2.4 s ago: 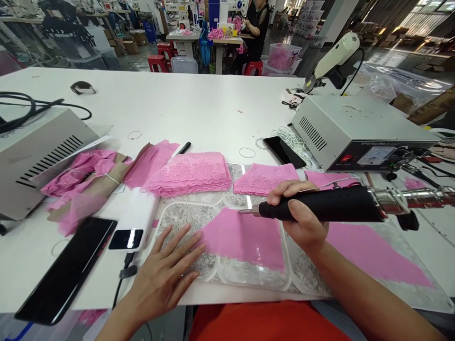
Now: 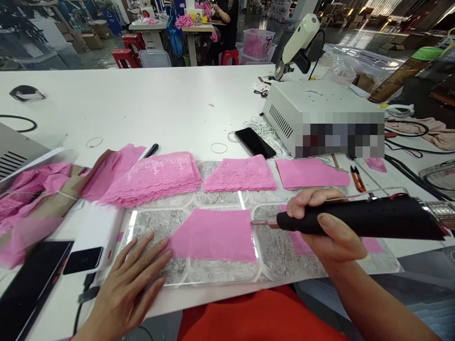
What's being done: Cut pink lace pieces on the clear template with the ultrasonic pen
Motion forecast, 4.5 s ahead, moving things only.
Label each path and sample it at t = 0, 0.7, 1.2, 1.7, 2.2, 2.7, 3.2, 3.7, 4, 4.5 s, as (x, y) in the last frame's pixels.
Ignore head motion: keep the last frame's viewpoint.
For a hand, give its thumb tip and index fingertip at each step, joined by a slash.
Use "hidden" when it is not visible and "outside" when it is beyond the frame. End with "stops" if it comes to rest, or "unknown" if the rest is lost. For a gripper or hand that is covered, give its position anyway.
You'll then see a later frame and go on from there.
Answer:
black ultrasonic pen: (364, 218) (375, 223) (369, 232) (365, 246) (381, 246) outside (410, 182) stops
left hand: (157, 274)/(172, 252) (156, 275)/(172, 252) (157, 275)/(172, 252) (158, 274)/(171, 252) (156, 276)/(169, 253) (282, 258)/(291, 245) (322, 260)/(313, 231) (321, 258)/(310, 227) stops
right hand: (323, 214)/(313, 206) (332, 218)/(324, 209) (338, 233)/(325, 220) (340, 250)/(325, 233) (356, 247)/(337, 228) (430, 178)/(414, 164) (383, 179)/(375, 168) (380, 181)/(374, 171) (381, 182)/(374, 170) (381, 181)/(371, 172)

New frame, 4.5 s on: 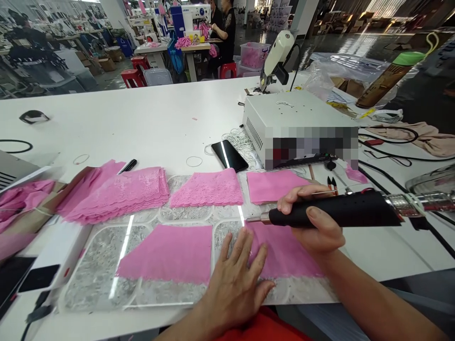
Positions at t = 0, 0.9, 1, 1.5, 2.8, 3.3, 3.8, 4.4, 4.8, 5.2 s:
black ultrasonic pen: (333, 211) (342, 221) (341, 221) (334, 221) (353, 231) (351, 231) (358, 226) (393, 232) (376, 227) (409, 229)
left hand: (273, 283)/(268, 246) (262, 303)/(262, 279) (263, 304)/(263, 278) (265, 308)/(263, 278) (268, 320)/(268, 286) (270, 319)/(269, 286) (269, 321)/(270, 288) (259, 275)/(263, 251) (259, 275)/(263, 251) (264, 278)/(264, 252)
right hand: (308, 207)/(303, 197) (321, 221)/(312, 209) (319, 222)/(311, 210) (311, 221)/(306, 213) (328, 239)/(313, 225) (324, 240)/(310, 227) (335, 230)/(324, 219) (359, 221)/(355, 212) (342, 218)/(341, 211) (375, 219)/(374, 210)

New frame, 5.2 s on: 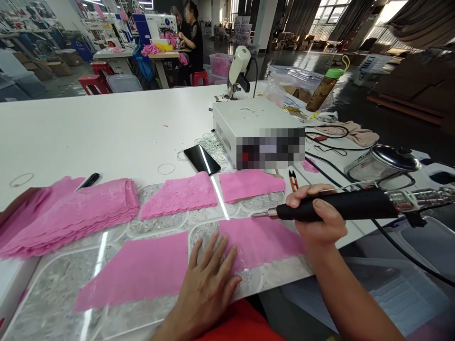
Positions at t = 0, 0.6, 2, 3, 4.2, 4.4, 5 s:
black ultrasonic pen: (334, 206) (328, 202) (426, 211) hidden hidden hidden hidden
left hand: (239, 274)/(238, 249) (238, 272)/(237, 248) (232, 266)/(238, 248) (232, 268)/(238, 247) (237, 268)/(244, 244) stops
right hand: (313, 202)/(312, 195) (310, 202)/(308, 196) (363, 212)/(360, 204) (376, 217)/(373, 211) (428, 247)/(424, 238) (427, 246)/(423, 237) (420, 246)/(420, 237)

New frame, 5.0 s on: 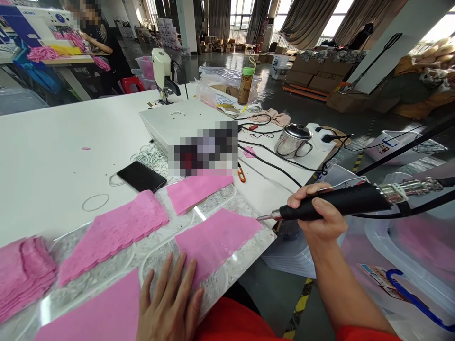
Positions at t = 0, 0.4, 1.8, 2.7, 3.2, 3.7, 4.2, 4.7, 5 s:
black ultrasonic pen: (336, 202) (334, 203) (318, 198) (332, 203) (319, 216) (277, 213) stops
pink lined lace piece: (215, 241) (215, 241) (215, 241) (220, 241) (211, 236) (125, 335) outside outside outside
left hand: (199, 285)/(197, 258) (198, 285)/(197, 258) (193, 285)/(196, 261) (234, 290)/(234, 277) (255, 233)/(256, 229) outside outside outside outside
right hand: (313, 201)/(311, 194) (312, 202)/(309, 196) (299, 197)/(296, 192) (317, 193)/(318, 189) (302, 209)/(310, 197) unknown

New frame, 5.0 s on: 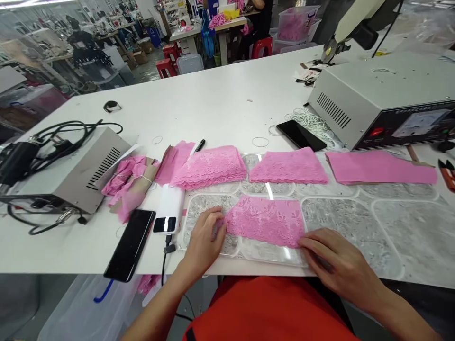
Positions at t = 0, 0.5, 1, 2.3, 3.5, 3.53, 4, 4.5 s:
pink lined lace piece: hidden (266, 223) (213, 146) hidden hidden hidden hidden hidden
pink lined lace piece: (265, 221) (266, 219) (212, 142) (206, 161) stops
sheer pink lace piece: (289, 166) (289, 166) (289, 166) (281, 163) (256, 214) stops
left hand: (223, 223)/(225, 219) (220, 226)/(227, 227) (176, 150)/(180, 155) (262, 164)/(259, 159) (255, 181)/(253, 178) (257, 181)/(254, 176) unknown
right hand: (308, 249)/(299, 246) (316, 239)/(312, 244) (255, 128)/(253, 134) (280, 173)/(279, 166) (276, 179)/(269, 175) (276, 179)/(269, 176) (276, 175)/(268, 176) (259, 172)/(258, 178)

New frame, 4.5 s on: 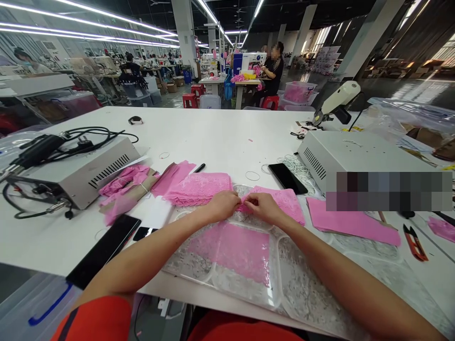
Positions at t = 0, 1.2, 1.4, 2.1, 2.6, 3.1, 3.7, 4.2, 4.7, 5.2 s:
sheer pink lace piece: (276, 202) (343, 250) (349, 272) (351, 274) (351, 274) (351, 274) (351, 274) hidden hidden hidden
plain pink fabric piece: (350, 221) (350, 221) (350, 221) (347, 214) (352, 212) (359, 224) (358, 273) (335, 259) stops
right hand: (246, 203)/(245, 208) (419, 275)/(412, 283) (431, 314)/(429, 325) (355, 220)/(351, 221) (347, 223)/(345, 218) (398, 256)/(389, 251) (426, 310)/(410, 296) (439, 314)/(421, 300) stops

